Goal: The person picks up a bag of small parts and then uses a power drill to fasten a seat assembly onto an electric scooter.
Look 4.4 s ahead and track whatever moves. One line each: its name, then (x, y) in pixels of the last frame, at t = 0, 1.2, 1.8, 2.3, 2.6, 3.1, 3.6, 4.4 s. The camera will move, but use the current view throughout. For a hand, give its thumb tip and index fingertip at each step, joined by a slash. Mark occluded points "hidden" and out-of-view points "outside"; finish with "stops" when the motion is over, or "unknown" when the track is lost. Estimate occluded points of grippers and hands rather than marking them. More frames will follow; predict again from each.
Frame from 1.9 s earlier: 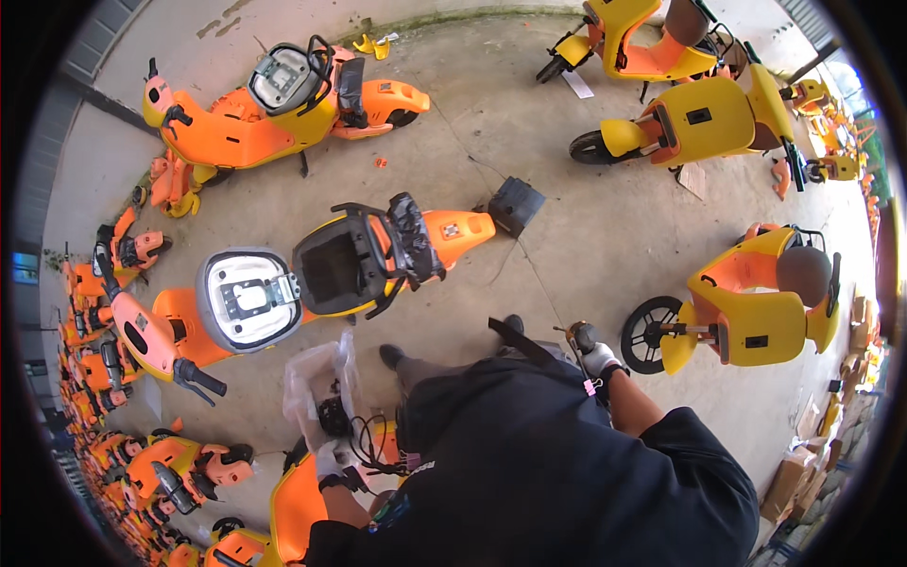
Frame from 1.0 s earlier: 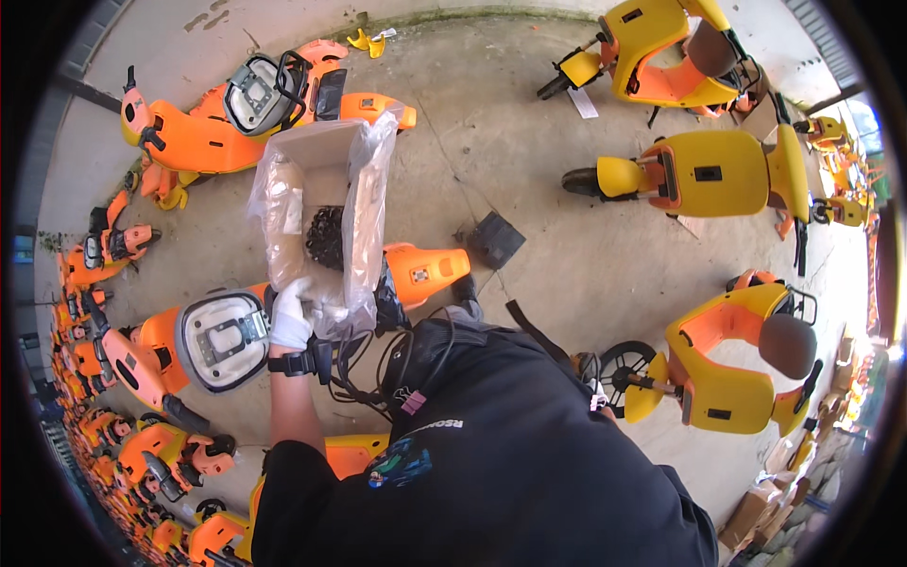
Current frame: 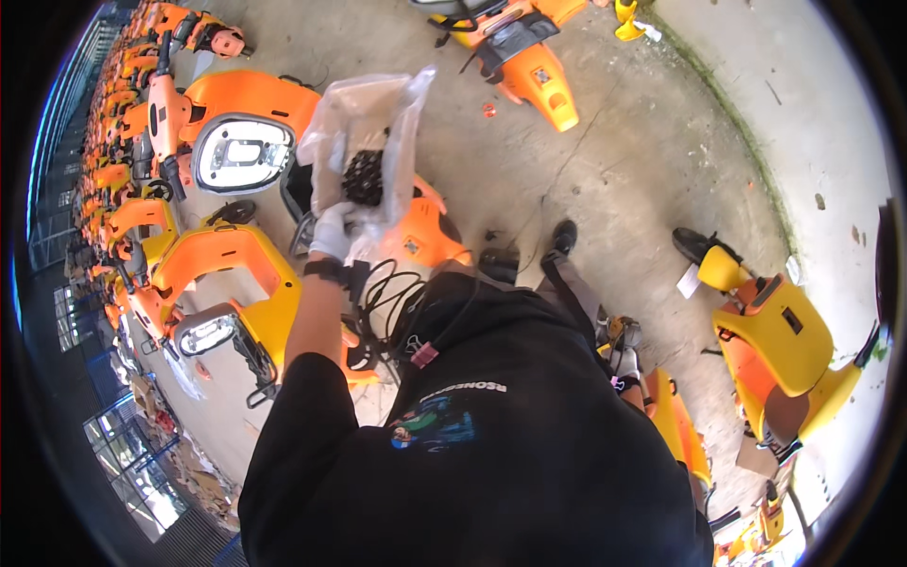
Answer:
plastic-lined box of small black parts: (363, 153) (339, 124) (329, 49) (359, 5) (393, 1) outside outside outside
yellow and black power drill: (619, 336) hidden (593, 160) (552, 156) (521, 179) (419, 188) (391, 171) (351, 150)
left hand: (348, 204)/(349, 210) (325, 176)/(328, 181) (312, 87)/(315, 93) (343, 36)/(344, 38) (375, 28)/(376, 33) (413, 15)/(412, 21) (419, 8)/(419, 12) (438, 4)/(437, 3)
right hand: (605, 342)/(602, 349) (633, 247)/(635, 246) (593, 182)/(596, 181) (542, 168)/(547, 168) (500, 170)/(507, 171) (415, 178)/(426, 183) (370, 163)/(383, 173) (345, 144)/(364, 157)

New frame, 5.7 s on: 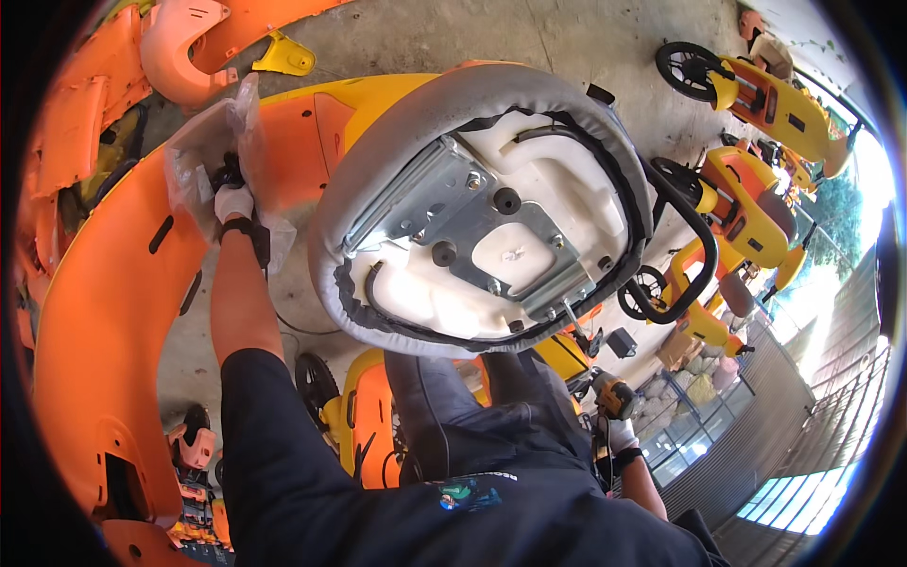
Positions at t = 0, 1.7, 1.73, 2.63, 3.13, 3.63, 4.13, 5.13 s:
yellow and black power drill: (612, 397) (615, 279) (615, 279) (627, 280) (595, 273) (593, 280) (588, 267) (594, 296)
grey scooter seat with metal hinge: (479, 213) (479, 213) (491, 221) (439, 212) (474, 368) (500, 360) (519, 380) (497, 356)
left hand: (244, 181)/(237, 187) (520, 289)/(517, 285) (527, 283)/(526, 277) (451, 308)/(442, 287) (449, 473)/(440, 453) (454, 435)/(456, 445) (487, 459)/(468, 465) (428, 308)/(375, 288)
right hand: (594, 415)/(598, 401) (611, 293)/(608, 284) (612, 295)/(610, 285) (616, 296)/(617, 285) (588, 294)/(587, 288) (585, 301)/(585, 295) (582, 290)/(581, 284) (581, 320)/(584, 310)

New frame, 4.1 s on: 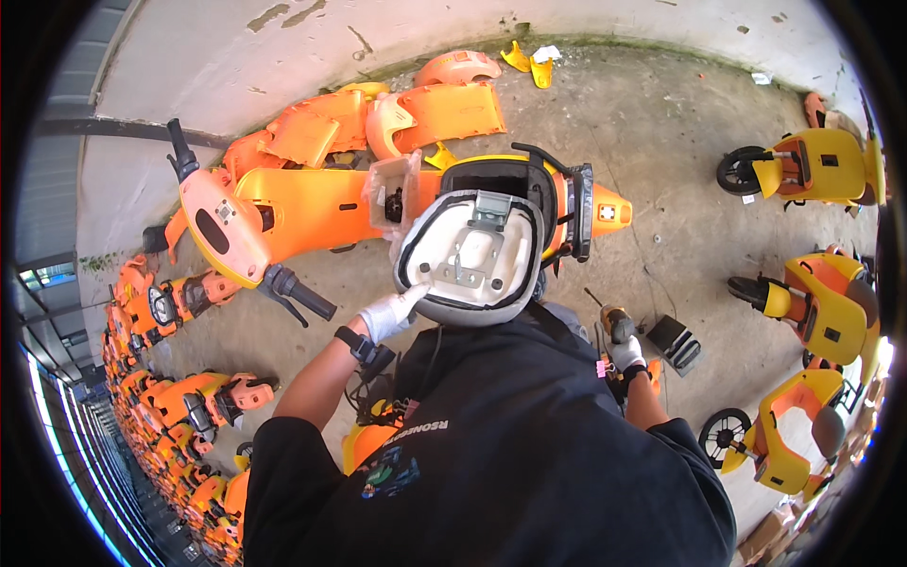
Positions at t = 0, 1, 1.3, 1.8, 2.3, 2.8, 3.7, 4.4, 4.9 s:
yellow and black power drill: (616, 323) (610, 335) (609, 357) (610, 380) (609, 374) (604, 369) (600, 383) stops
left hand: (428, 277)/(421, 311) (426, 163)/(419, 164) (484, 214)/(480, 201) (495, 217)/(491, 206) (500, 194)/(494, 186) (490, 208)/(500, 210) (509, 201)/(505, 195) (514, 200)/(509, 193) (497, 196)/(492, 191)
right hand: (609, 344)/(611, 341) (593, 352)/(602, 352) (595, 366)/(606, 354) (591, 394)/(607, 376) (593, 392)/(604, 370) (590, 386)/(600, 367) (580, 397)/(592, 384) stops

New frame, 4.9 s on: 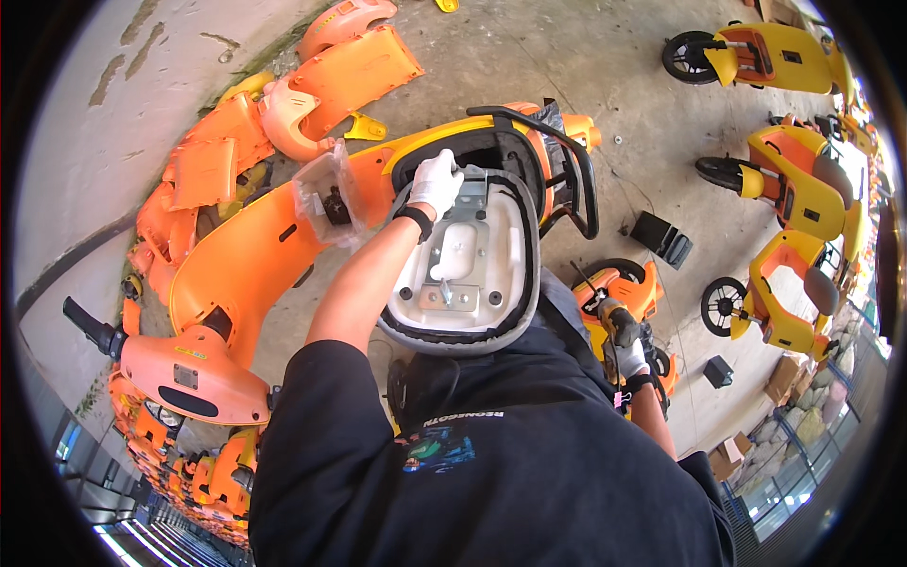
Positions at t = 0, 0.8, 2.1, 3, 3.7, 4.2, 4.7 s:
yellow and black power drill: (619, 322) (618, 320) (615, 257) (631, 251) (624, 259) (621, 271) (618, 307)
grey scooter seat with metal hinge: (458, 261) (460, 260) (457, 274) (465, 279) (380, 326) (332, 314) (322, 307)
left hand: (459, 175)/(451, 171) (459, 172)/(435, 172) (429, 323)/(440, 315) (428, 303)/(423, 294) (309, 366)/(299, 352) (269, 330)/(251, 321) (274, 283)/(261, 274)
right hand: (605, 342)/(611, 321) (606, 341)/(611, 320) (609, 284)/(611, 279) (626, 272)/(627, 268) (618, 282)/(619, 281) (617, 293)/(618, 292) (612, 327)/(615, 314)

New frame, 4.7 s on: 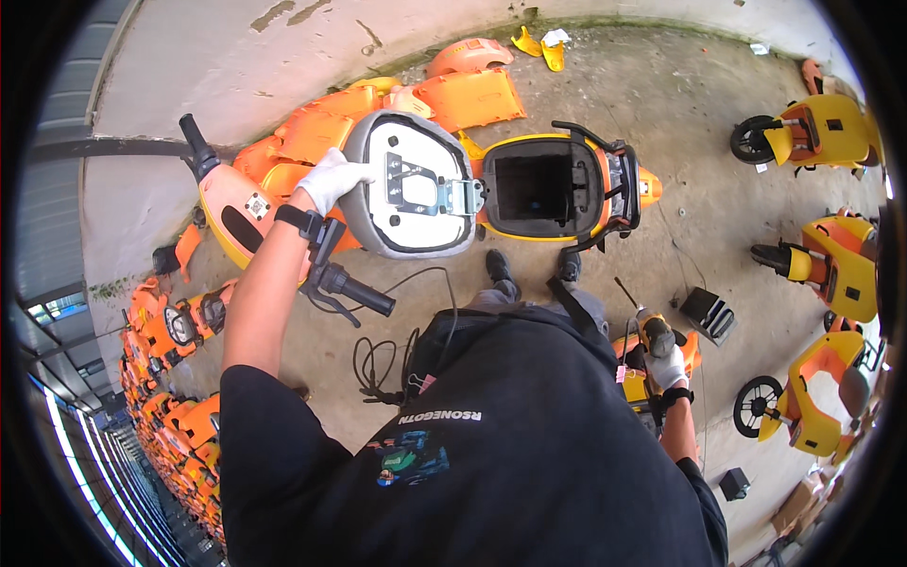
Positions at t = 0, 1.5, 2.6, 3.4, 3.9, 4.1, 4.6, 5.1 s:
yellow and black power drill: (655, 335) (541, 171) (485, 162) (469, 154) (462, 157) (463, 154) (444, 160) (438, 158)
grey scooter seat with metal hinge: (408, 184) (407, 184) (418, 186) (416, 187) (415, 187) (417, 186) (420, 192) (426, 192)
left hand: (373, 174)/(361, 173) (402, 170)/(362, 160) (420, 174)/(380, 164) (415, 188)/(377, 166) (417, 188)/(377, 168) (420, 190)/(379, 168) (410, 193)/(374, 171) (415, 183)/(379, 165)
right hand: (646, 354)/(651, 344) (554, 201)/(553, 191) (518, 172)/(515, 162) (506, 171)/(504, 162) (501, 171)/(500, 161) (503, 169)/(503, 159) (493, 171)/(491, 161) (487, 172)/(485, 161)

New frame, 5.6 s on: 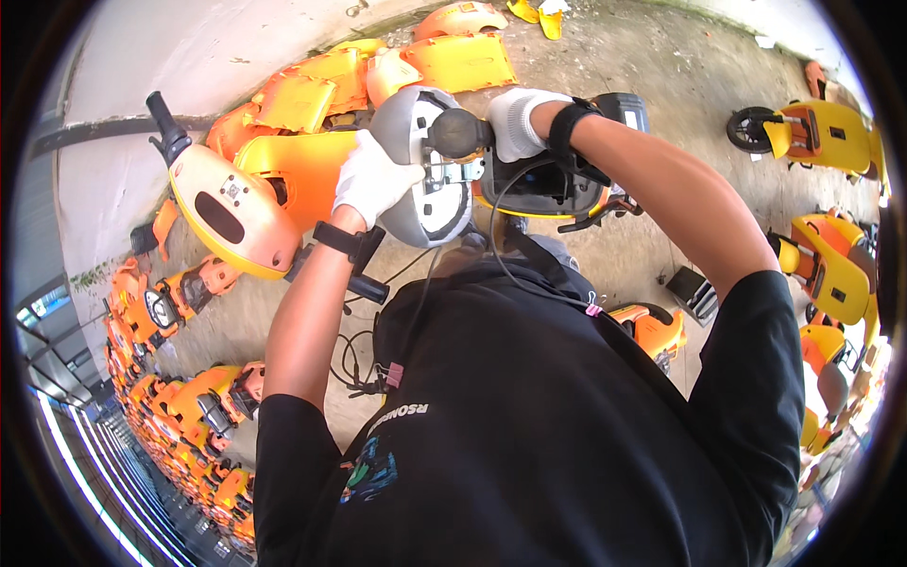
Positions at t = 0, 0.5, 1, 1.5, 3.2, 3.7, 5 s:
yellow and black power drill: (458, 135) (462, 143) (469, 143) (467, 148) (619, 228) (684, 137) (696, 118)
left hand: (416, 168)/(371, 143) (418, 174)/(375, 149) (419, 175)/(374, 149) (421, 180)/(375, 153) (439, 287)/(427, 265) (443, 328)/(441, 313) (453, 206)/(440, 207)
right hand: (508, 149)/(509, 138) (511, 154)/(509, 142) (512, 156)/(511, 142) (512, 159)/(511, 146) (609, 256)/(614, 234) (665, 160)/(682, 140) (678, 129)/(695, 112)

